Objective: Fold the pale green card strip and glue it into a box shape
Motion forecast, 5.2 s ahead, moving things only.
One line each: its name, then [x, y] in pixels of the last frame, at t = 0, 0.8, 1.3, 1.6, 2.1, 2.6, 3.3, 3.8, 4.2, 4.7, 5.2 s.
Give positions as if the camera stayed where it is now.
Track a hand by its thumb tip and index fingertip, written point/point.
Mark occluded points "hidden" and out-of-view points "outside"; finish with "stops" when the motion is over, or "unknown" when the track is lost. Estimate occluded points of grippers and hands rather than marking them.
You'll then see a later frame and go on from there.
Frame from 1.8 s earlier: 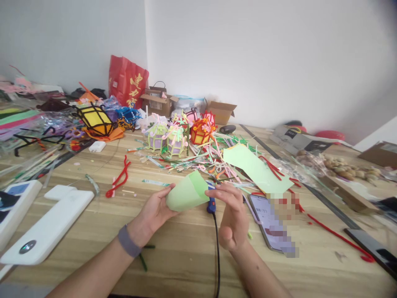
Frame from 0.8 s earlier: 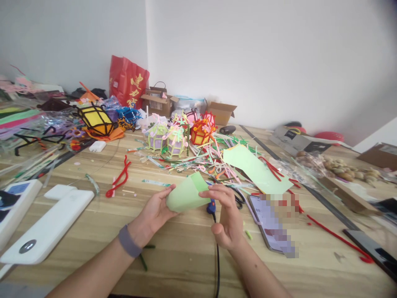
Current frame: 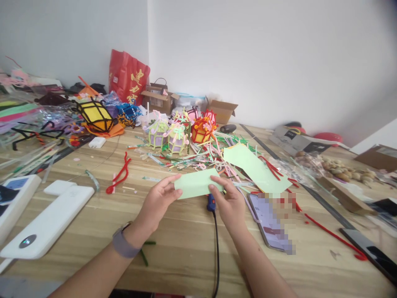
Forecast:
pale green folded card strip: [197, 183] [191, 185] [190, 187] [190, 188] [189, 188] [189, 192] [190, 194] [190, 195] [191, 194] [189, 199] [189, 199]
left hand: [184, 189]/[181, 175] [178, 187]/[178, 182] [177, 186]/[177, 186] [177, 185]/[175, 186] [180, 188]/[180, 182] [179, 186]/[178, 186] [180, 187]/[180, 187] [181, 188]/[179, 189] [179, 185]/[181, 184] [183, 188]/[183, 192] [182, 189]/[182, 193]
right hand: [211, 186]/[209, 179] [205, 189]/[203, 184] [208, 186]/[204, 182] [207, 186]/[202, 181] [205, 187]/[201, 184] [205, 187]/[201, 184] [205, 186]/[203, 187] [205, 186]/[204, 188] [206, 185]/[205, 188] [198, 190]/[196, 186] [202, 188]/[197, 193]

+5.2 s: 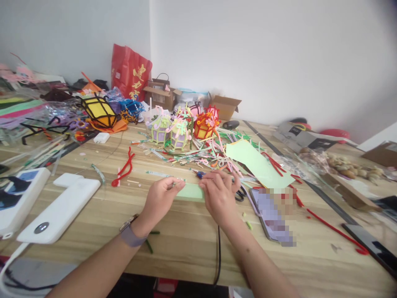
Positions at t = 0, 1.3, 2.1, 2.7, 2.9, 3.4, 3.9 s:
pale green folded card strip: [192, 192] [189, 183] [188, 185] [183, 191] [182, 185] [181, 181] [184, 176]
left hand: [185, 182]/[185, 186] [175, 172]/[176, 177] [170, 168]/[175, 167] [172, 172]/[181, 181] [173, 171]/[185, 177] [176, 175]/[181, 174] [176, 173]/[176, 176]
right hand: [205, 182]/[200, 186] [205, 181]/[204, 171] [200, 198]/[197, 186] [201, 204]/[200, 179] [199, 187]/[192, 159] [196, 175]/[188, 157] [173, 208]/[168, 179]

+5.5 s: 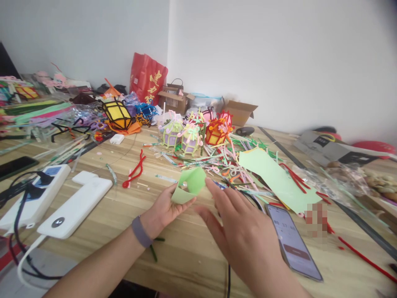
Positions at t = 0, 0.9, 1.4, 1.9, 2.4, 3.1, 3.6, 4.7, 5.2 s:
pale green folded card strip: [189, 185] [194, 184] [195, 185] [190, 187] [196, 178] [194, 181] [206, 184] [162, 149] [164, 149]
right hand: [200, 207]/[202, 183] [174, 228]/[173, 201] [170, 232]/[174, 199] [203, 205]/[197, 183] [216, 176]/[213, 180] [214, 189]/[213, 189] [224, 185]/[222, 188] [212, 190]/[210, 194] [220, 201]/[229, 215]

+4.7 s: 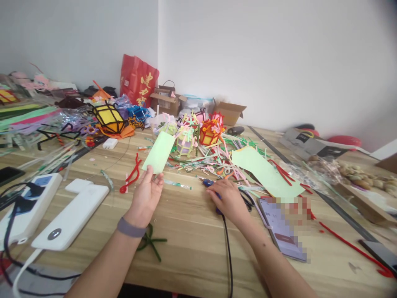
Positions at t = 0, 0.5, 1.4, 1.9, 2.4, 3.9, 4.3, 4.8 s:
pale green folded card strip: [159, 152] [161, 152] [164, 157] [174, 161] [178, 164] [183, 172] [173, 167] [185, 169]
blue hot glue gun: [211, 186] [216, 192] [222, 185] [233, 179] [226, 185] [229, 185] [256, 181] [218, 192]
left hand: [152, 165]/[152, 166] [152, 167]/[154, 168] [163, 174]/[162, 171] [171, 180]/[171, 175] [174, 183]/[174, 179] [178, 187]/[179, 187] [174, 183]/[175, 182] [181, 183]/[181, 184]
right hand: [209, 189]/[207, 193] [217, 199]/[226, 212] [213, 203]/[213, 194] [227, 191]/[220, 188] [212, 198]/[208, 194] [239, 200]/[238, 205] [255, 188]/[254, 183] [213, 199]/[210, 196]

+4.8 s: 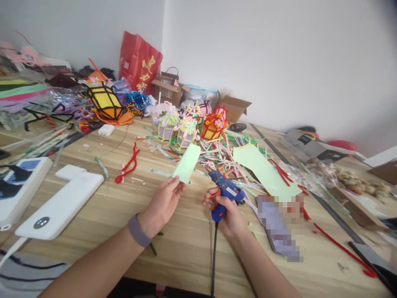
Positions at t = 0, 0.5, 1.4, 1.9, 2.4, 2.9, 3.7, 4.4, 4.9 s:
pale green folded card strip: [187, 163] [183, 160] [181, 157] [179, 160] [181, 159] stops
blue hot glue gun: [227, 190] [214, 196] [219, 188] [219, 185] [215, 193] [214, 196] stops
left hand: [182, 177]/[181, 178] [182, 179]/[179, 178] [176, 176]/[174, 175] [173, 174]/[171, 173] [175, 175]/[173, 174] [180, 178]/[177, 177] stops
right hand: [215, 196]/[212, 193] [204, 199]/[200, 206] [216, 202]/[209, 191] [212, 211]/[207, 186] [206, 200]/[203, 203] [203, 199]/[201, 205] [202, 199]/[202, 209] stops

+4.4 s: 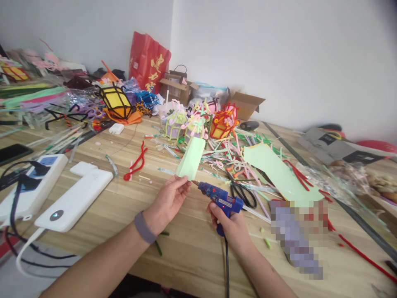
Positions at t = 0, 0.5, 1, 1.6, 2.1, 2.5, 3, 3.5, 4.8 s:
right hand: [210, 201]/[210, 211] [208, 201]/[211, 213] [208, 201]/[212, 212] [210, 201]/[211, 209] [210, 200]/[210, 207] [210, 200]/[210, 204] [210, 200]/[210, 206] [212, 200]/[214, 212] [223, 200]/[215, 205]

